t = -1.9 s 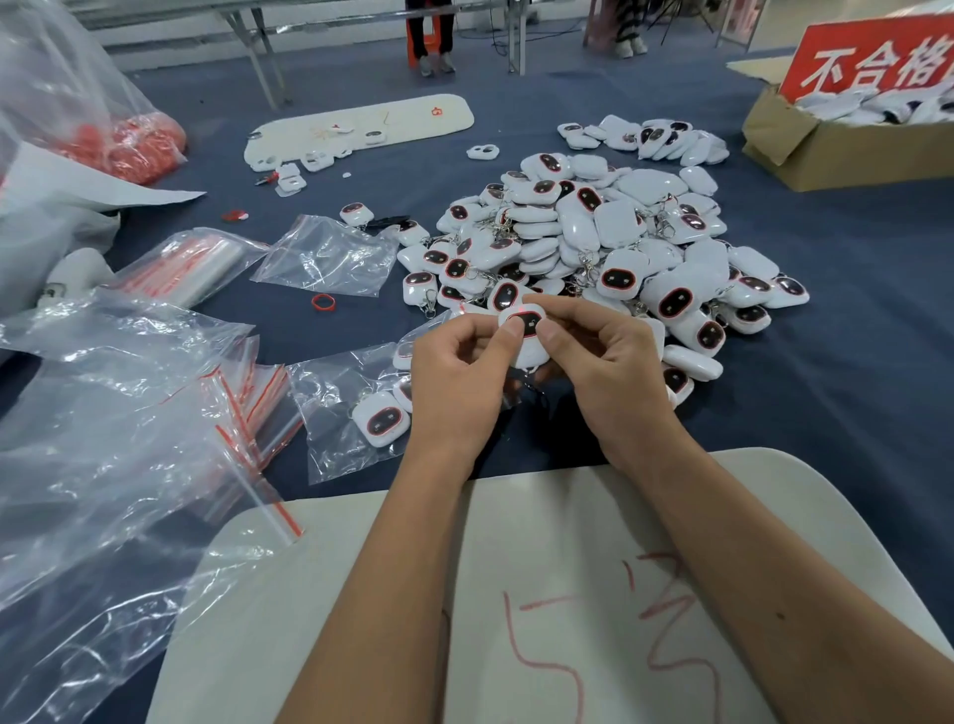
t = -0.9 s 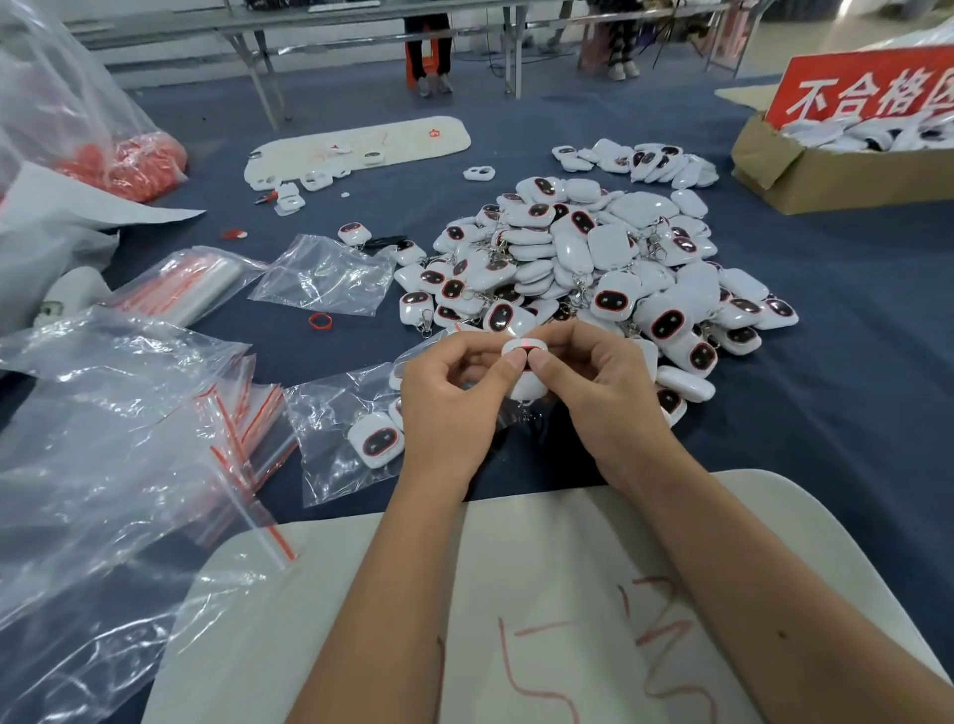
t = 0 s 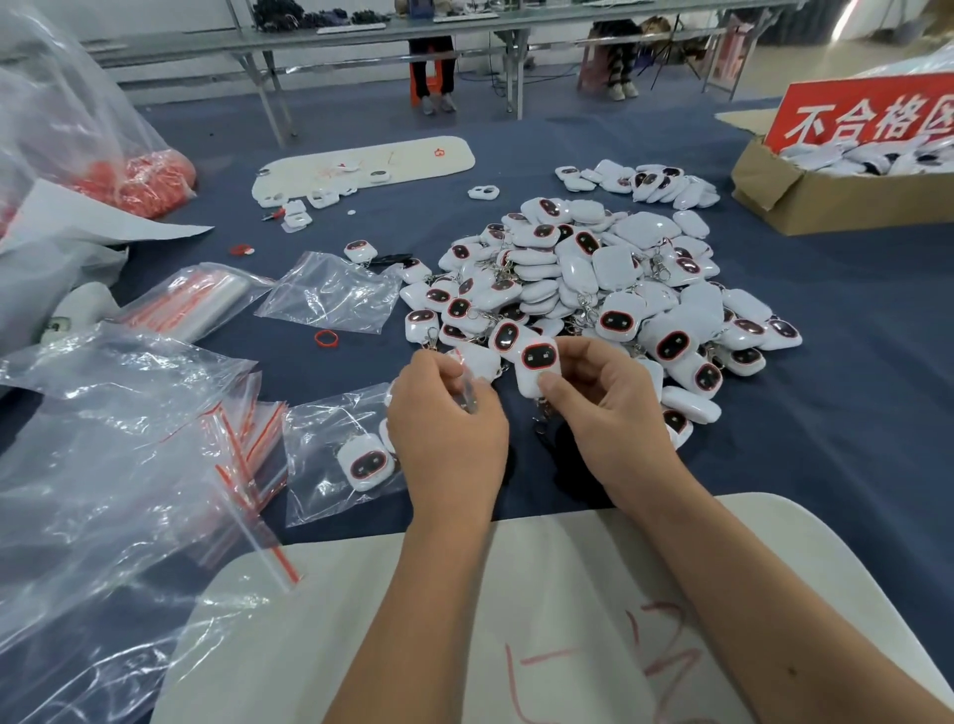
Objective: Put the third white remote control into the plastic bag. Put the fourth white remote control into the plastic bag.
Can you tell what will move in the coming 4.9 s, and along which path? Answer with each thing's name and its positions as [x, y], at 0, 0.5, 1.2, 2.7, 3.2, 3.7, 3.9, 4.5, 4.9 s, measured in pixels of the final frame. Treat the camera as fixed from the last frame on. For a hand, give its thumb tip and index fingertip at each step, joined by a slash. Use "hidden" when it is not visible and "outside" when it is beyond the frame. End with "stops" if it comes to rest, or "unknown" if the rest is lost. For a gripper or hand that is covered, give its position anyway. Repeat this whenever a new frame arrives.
white remote control with red-ringed black panel: [537, 366] [531, 369] [527, 396] [390, 439] [381, 445] stops
white remote control with red-ringed black panel: hidden hidden hidden hidden hidden hidden [599, 351] [528, 384] [512, 376]
small clear zip plastic bag: [355, 448] [347, 449] [387, 423] [376, 439] stops
left hand: [479, 375]/[464, 375] [455, 400]/[447, 387] [500, 375]/[503, 374] [485, 398]/[496, 390] [486, 388]/[493, 380] [485, 389]/[494, 382] [487, 388]/[496, 378] [516, 372]/[523, 369] [500, 384]/[513, 354]
right hand: [540, 372]/[542, 350] [540, 369]/[535, 350] [526, 376]/[523, 383] [592, 398]/[576, 359] [567, 384]/[568, 351] [585, 369]/[592, 365] [628, 358]/[617, 341] [569, 374]/[534, 354] [559, 357]/[537, 351]

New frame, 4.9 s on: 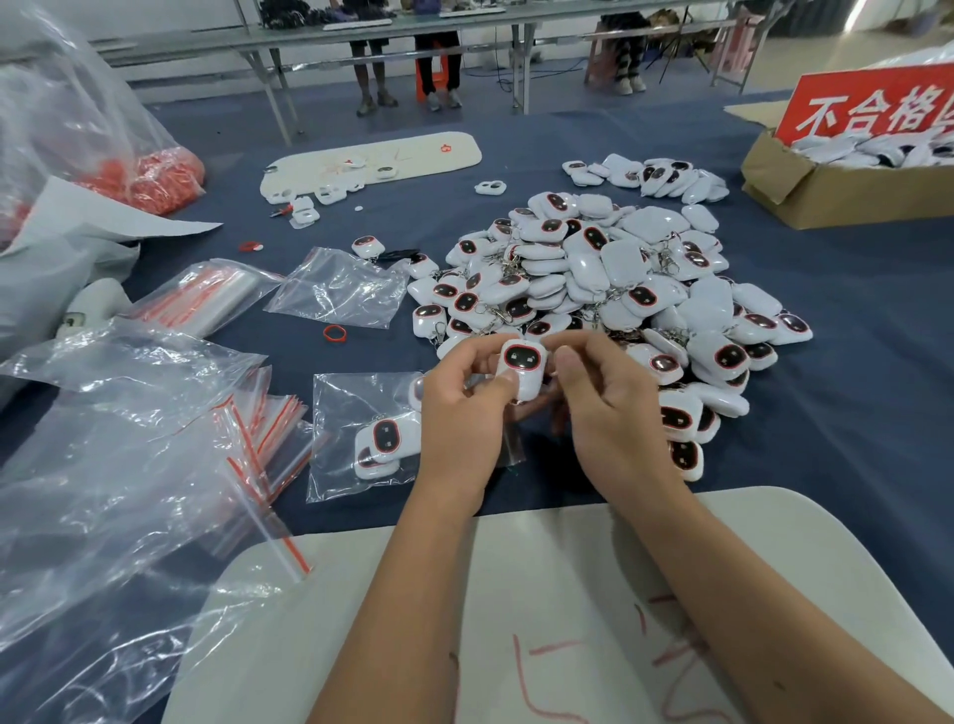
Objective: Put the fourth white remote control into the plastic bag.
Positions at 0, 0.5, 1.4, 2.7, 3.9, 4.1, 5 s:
white remote control with red-ringed black panel: [396, 436] [396, 436] [396, 436] [396, 436] [378, 424] [386, 423] [364, 438]
white remote control with red-ringed black panel: [520, 370] [529, 375] [538, 376] [544, 357] hidden hidden [383, 394]
small clear zip plastic bag: [383, 434] [383, 434] [383, 434] [363, 430] [376, 412] [388, 411] [386, 424]
left hand: [508, 378]/[521, 348] [523, 369]/[529, 362] [527, 365]/[530, 361] [466, 387]/[466, 389] [475, 352]/[482, 360] [507, 357]/[510, 363] [536, 361]/[534, 377]
right hand: [567, 351]/[545, 345] [542, 361]/[531, 355] [545, 363]/[539, 364] [546, 364]/[538, 348] [534, 411]/[487, 411] [545, 393]/[522, 350] [536, 379]/[534, 317]

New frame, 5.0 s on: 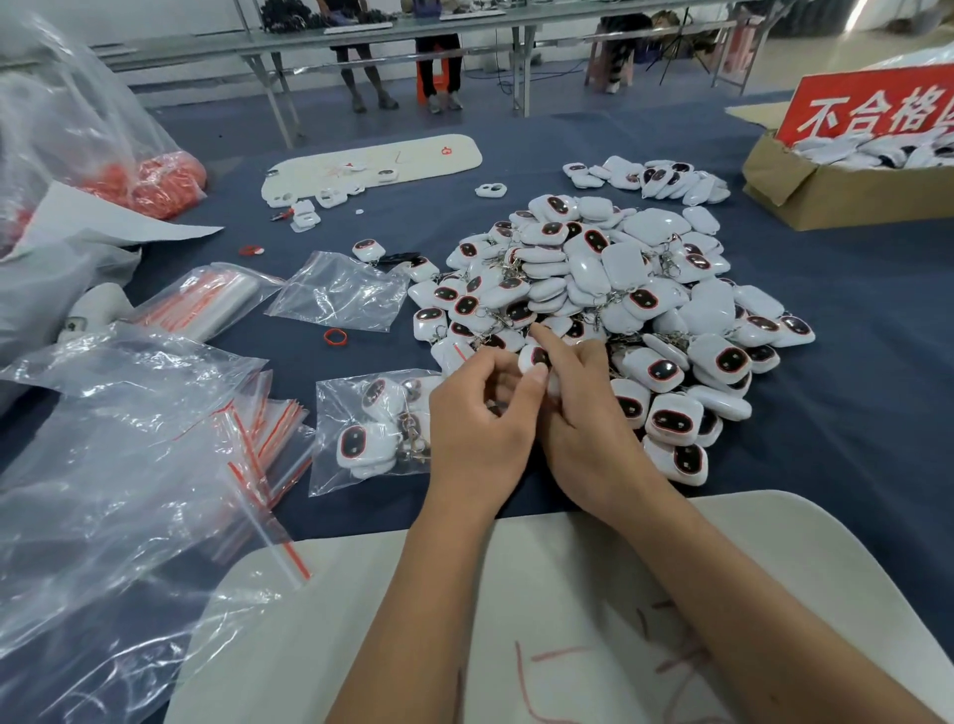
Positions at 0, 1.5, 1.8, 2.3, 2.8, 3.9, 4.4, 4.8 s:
white remote control with red-ringed black panel: [365, 443] [365, 443] [365, 443] [365, 443] [356, 444] [383, 428] [383, 423] [398, 422]
white remote control with red-ringed black panel: [538, 366] [535, 380] [532, 375] [538, 375] [540, 370] [560, 371] [574, 366] [583, 349]
small clear zip plastic bag: [388, 428] [388, 428] [388, 428] [379, 428] [374, 430] [392, 416] [418, 408] [417, 407]
left hand: [537, 364]/[535, 381] [520, 364]/[528, 363] [514, 363]/[519, 363] [490, 380]/[470, 371] [495, 386]/[452, 376] [532, 384]/[490, 382] [520, 387]/[491, 376] [512, 385]/[507, 385]
right hand: [537, 383]/[535, 321] [545, 367]/[540, 371] [536, 374]/[534, 366] [537, 384]/[537, 365] [538, 378]/[539, 361] [538, 363]/[535, 365] [545, 390]/[555, 353] [562, 362]/[567, 332]

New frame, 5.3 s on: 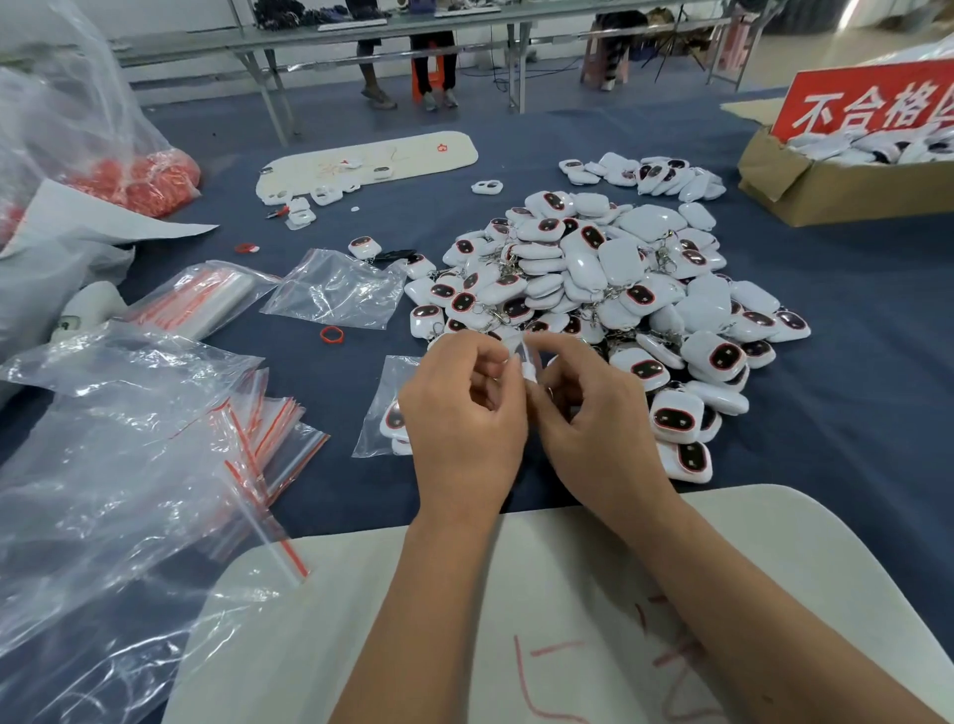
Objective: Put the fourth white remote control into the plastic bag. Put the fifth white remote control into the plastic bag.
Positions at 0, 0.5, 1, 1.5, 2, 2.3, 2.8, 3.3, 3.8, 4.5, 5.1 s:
white remote control with red-ringed black panel: [395, 418] [389, 423] [395, 422] [404, 421] [350, 441] stops
white remote control with red-ringed black panel: hidden hidden hidden [423, 385] [362, 399] stops
white remote control with red-ringed black panel: [528, 367] [501, 386] [475, 405] [451, 422] [398, 430] stops
white remote control with red-ringed black panel: hidden hidden [575, 363] [562, 368] [527, 387] [527, 362] [518, 371] [525, 382] [529, 380] [538, 382] [535, 372]
small clear zip plastic bag: [400, 408] [388, 409] [399, 409] [436, 412] [388, 426] stops
left hand: [504, 357]/[503, 363] [489, 353]/[490, 358] [508, 359]/[514, 365] [540, 404]/[569, 399] [476, 401]/[494, 373] [484, 351]/[508, 360] [499, 357]/[515, 344] [515, 373]/[520, 355] [518, 372]/[522, 357] [526, 374]/[531, 357] [510, 360]/[511, 345]
right hand: [526, 380]/[525, 355] [523, 389]/[499, 392] [525, 426]/[508, 444] [577, 385]/[564, 364] [528, 398]/[528, 376] [553, 351]/[543, 348] [584, 338]/[582, 348] [539, 367]/[528, 367] [543, 367]/[535, 373] [547, 362]/[541, 376] [537, 379]/[535, 363]

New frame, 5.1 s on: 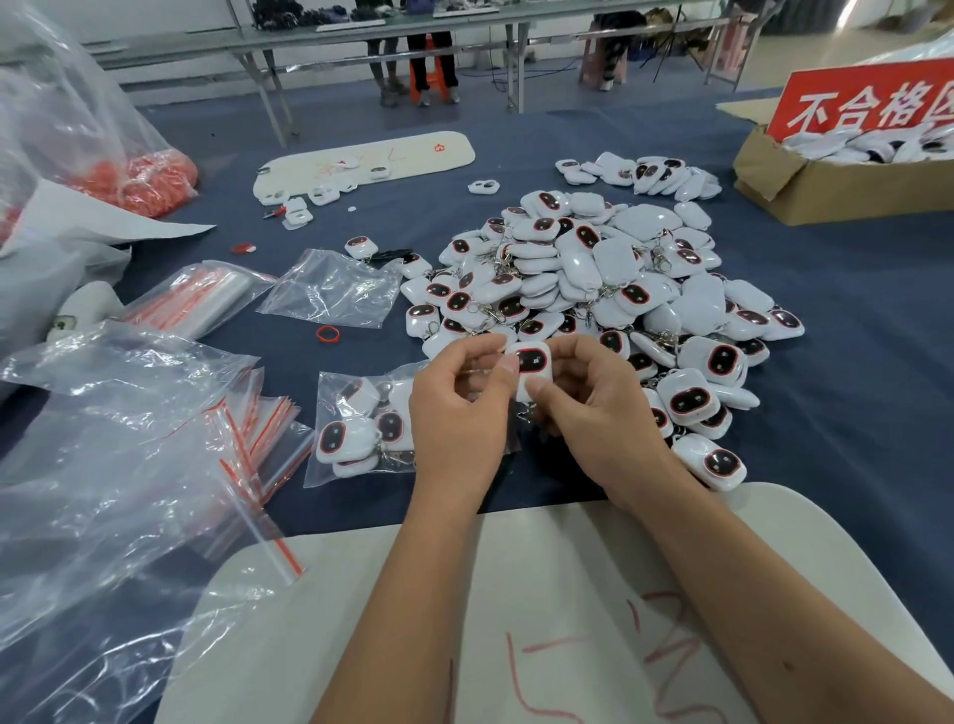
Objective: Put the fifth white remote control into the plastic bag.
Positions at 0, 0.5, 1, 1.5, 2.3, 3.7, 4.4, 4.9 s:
white remote control with red-ringed black panel: [346, 439] [346, 439] [346, 439] [373, 430] [376, 425] [376, 426] [362, 432] [358, 434]
white remote control with red-ringed black panel: [358, 397] [358, 397] [358, 397] [391, 392] [390, 389] [386, 398] [368, 390] [368, 397]
white remote control with red-ringed black panel: [394, 428] [394, 428] [407, 429] [419, 430] [425, 427] [424, 436] [409, 419] [408, 421]
white remote control with red-ringed black panel: [529, 370] [565, 344] [534, 362] [518, 373] [493, 391] [483, 404] [476, 410] [472, 407]
small clear zip plastic bag: [386, 422] [383, 422] [374, 425] [406, 416] [441, 411] [438, 411] [426, 412] [413, 416]
left hand: [505, 359]/[506, 344] [520, 384]/[492, 365] [465, 383]/[476, 385] [517, 375]/[517, 389] [299, 388]/[306, 376] [386, 369]/[369, 369] [318, 392]/[327, 375] [532, 417]/[558, 408]
right hand: [532, 377]/[530, 362] [568, 346]/[568, 336] [557, 350]/[554, 355] [537, 369]/[520, 368] [513, 397]/[519, 378] [515, 398]/[512, 335] [578, 379]/[575, 342] [556, 393]/[549, 372]

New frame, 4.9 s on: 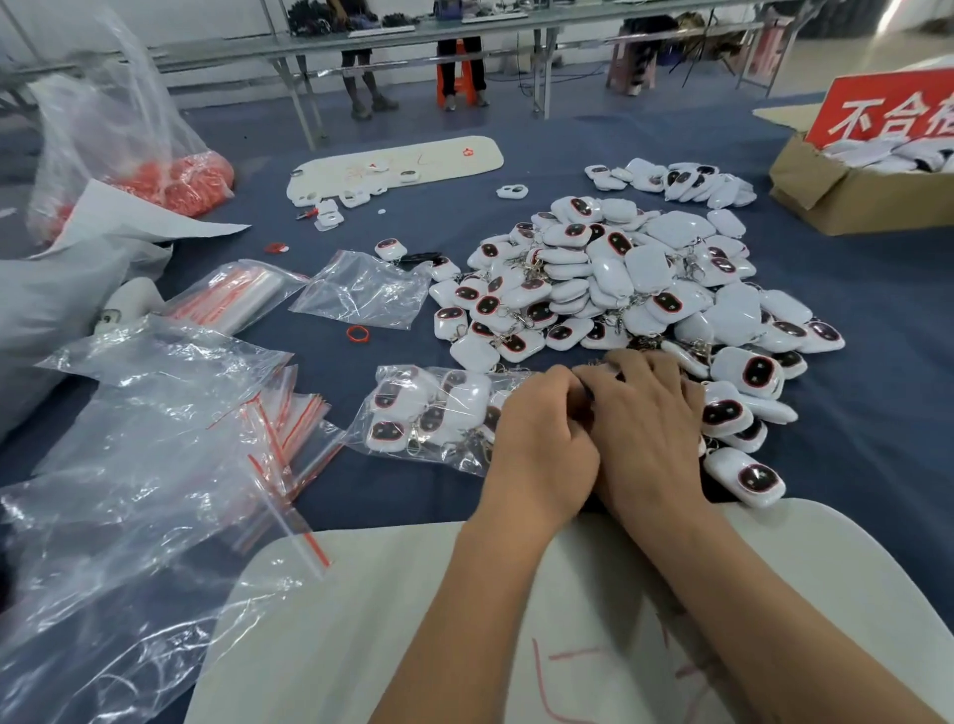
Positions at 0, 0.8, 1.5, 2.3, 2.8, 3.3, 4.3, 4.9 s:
white remote control with red-ringed black panel: [398, 397] [378, 405] stops
white remote control with red-ringed black panel: hidden [575, 369] [551, 378] [548, 384] [559, 382] [559, 385] [564, 369] [575, 356]
small clear zip plastic bag: [441, 418] [413, 419] [413, 419] [413, 419] [413, 419] [413, 419] [440, 419] [416, 416]
left hand: [560, 422]/[587, 415] [553, 365]/[551, 367] [539, 366]/[539, 377] [535, 370]/[548, 378] [569, 397]/[559, 375] [543, 376]/[548, 379] [423, 353]/[451, 356] [510, 397]/[499, 395]
right hand: [583, 400]/[577, 378] [552, 378]/[573, 334] [564, 372]/[548, 332] [566, 375]/[539, 348] [570, 371]/[550, 367] [570, 372]/[547, 367] [560, 377]/[553, 354] [583, 359]/[594, 330]

